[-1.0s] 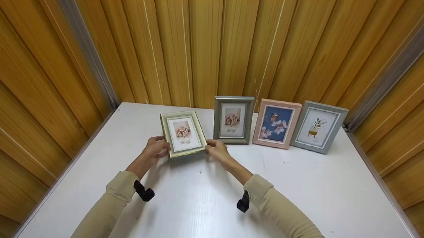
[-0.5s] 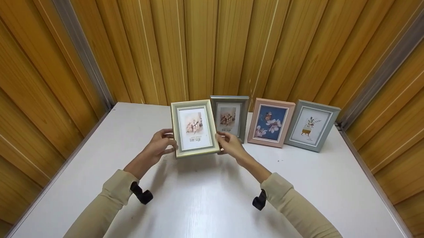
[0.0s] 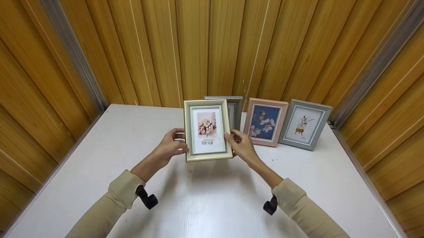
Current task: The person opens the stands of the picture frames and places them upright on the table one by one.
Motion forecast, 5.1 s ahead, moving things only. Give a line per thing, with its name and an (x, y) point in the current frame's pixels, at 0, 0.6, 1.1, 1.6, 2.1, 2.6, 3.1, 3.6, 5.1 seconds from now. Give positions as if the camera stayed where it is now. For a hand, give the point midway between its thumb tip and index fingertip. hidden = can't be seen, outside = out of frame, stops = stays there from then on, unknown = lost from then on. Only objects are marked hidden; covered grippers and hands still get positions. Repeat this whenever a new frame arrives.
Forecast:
pale gold picture frame with blue sides: (208, 130) (232, 136) (240, 140) (246, 144) (244, 145) (244, 147) (240, 145) (233, 142) (190, 138)
left hand: (191, 142) (220, 149) (246, 152) (251, 159) (244, 164) (232, 158) (230, 153) (225, 143) (173, 141)
right hand: (228, 135) (252, 136) unknown

